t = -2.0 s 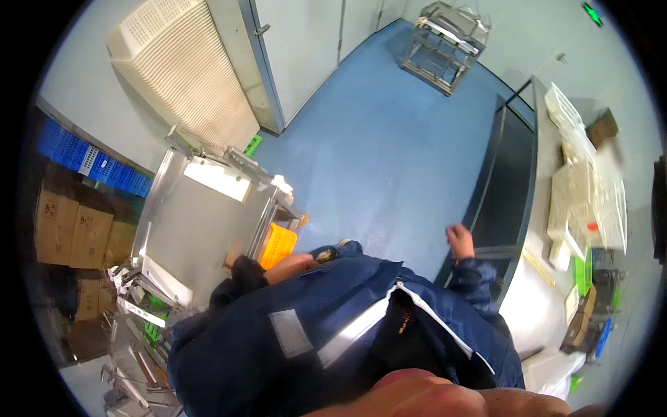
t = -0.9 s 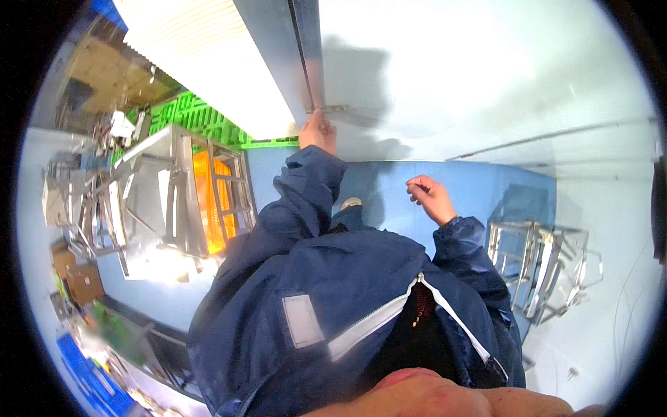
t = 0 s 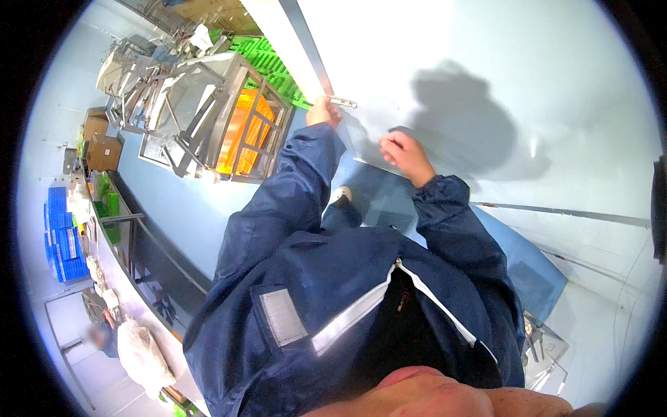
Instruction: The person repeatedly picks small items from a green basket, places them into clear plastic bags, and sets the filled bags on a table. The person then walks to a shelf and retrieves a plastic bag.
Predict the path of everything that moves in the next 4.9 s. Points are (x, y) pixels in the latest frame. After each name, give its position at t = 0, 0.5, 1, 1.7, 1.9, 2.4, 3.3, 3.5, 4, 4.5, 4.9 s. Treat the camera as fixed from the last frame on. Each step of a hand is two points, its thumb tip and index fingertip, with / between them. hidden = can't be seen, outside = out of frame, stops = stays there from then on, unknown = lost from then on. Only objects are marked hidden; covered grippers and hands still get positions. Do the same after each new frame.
metal cabinet door with latch: (464, 120) (526, 144) (524, 261) (470, 324) (468, 339) (453, 333) (412, 326) (417, 329) (458, 299) (481, 301) (476, 326)
left hand: (326, 96)/(328, 101) (328, 162)/(329, 166) (309, 180)/(314, 179) (369, 112)/(370, 111) (397, 119)/(396, 123) (557, 96)/(548, 89) (369, 122)/(363, 123) (399, 102)/(394, 100) (390, 120)/(388, 115) (376, 116)/(376, 118) (337, 133)/(341, 130)
right hand: (385, 141)/(384, 145) (336, 166)/(335, 167) (326, 240)/(325, 245) (344, 331)/(343, 328) (353, 341)/(353, 338) (348, 355)/(350, 352) (342, 373)/(348, 371) (344, 378)/(352, 376) (357, 363)/(362, 361) (369, 365)/(373, 362) (375, 374)/(377, 374)

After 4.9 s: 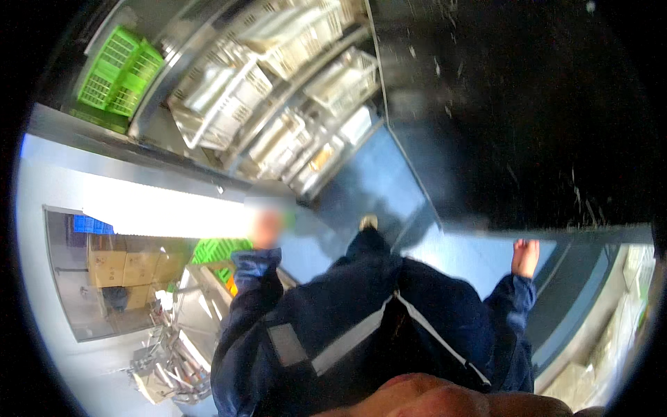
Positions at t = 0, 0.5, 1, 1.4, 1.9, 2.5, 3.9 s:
metal cabinet door with latch: (505, 125) (509, 160) (502, 156) (493, 147) (500, 164) (504, 176) (439, 99)
clear plastic bag: hidden hidden hidden hidden hidden (319, 69) (152, 309)
left hand: (277, 212)/(276, 208) (281, 238)/(282, 238) (295, 225)/(295, 227) (322, 152)/(321, 154) (345, 85)/(341, 84) (336, 74)/(334, 73) (158, 360)/(139, 343)
right hand: (530, 238)/(530, 236) (529, 231)/(526, 233) (528, 230)/(526, 233) (526, 255)/(530, 248) (536, 299)/(542, 295) (538, 307)/(545, 305) (391, 241)/(393, 245)

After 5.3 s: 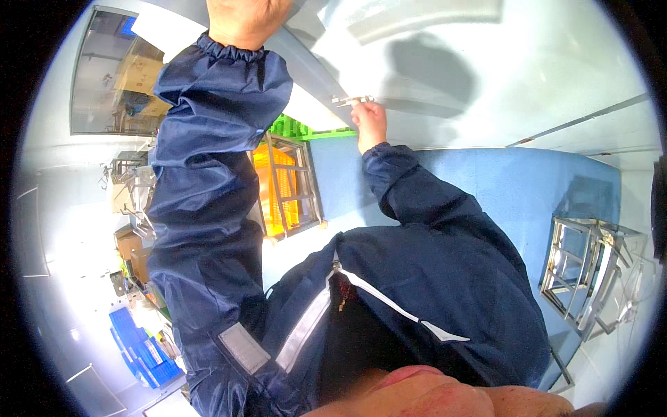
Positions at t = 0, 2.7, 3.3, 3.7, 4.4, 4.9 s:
clear plastic bag: (304, 21) hidden hidden hidden (223, 336) (205, 321)
right hand: (353, 105)/(356, 108) (341, 106)/(342, 110) (345, 113)/(345, 117) (401, 165)/(402, 169) (236, 327)/(235, 320) (205, 315)/(202, 312)

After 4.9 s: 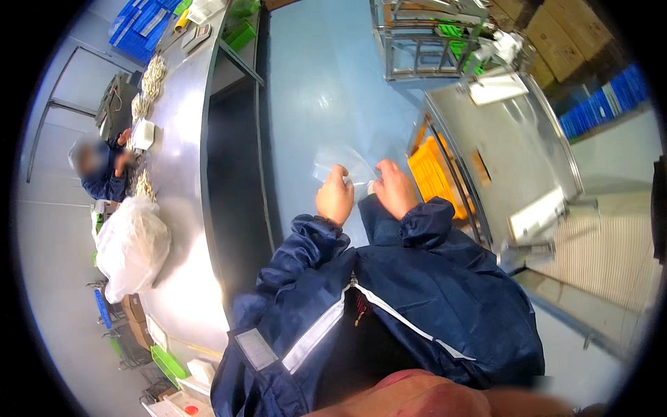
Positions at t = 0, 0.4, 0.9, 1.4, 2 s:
clear plastic bag: (345, 167) (271, 46) outside outside outside
left hand: (350, 184)/(343, 177) (291, 59)/(287, 54) outside outside outside
right hand: (375, 178)/(378, 169) (294, 56)/(289, 54) outside outside outside

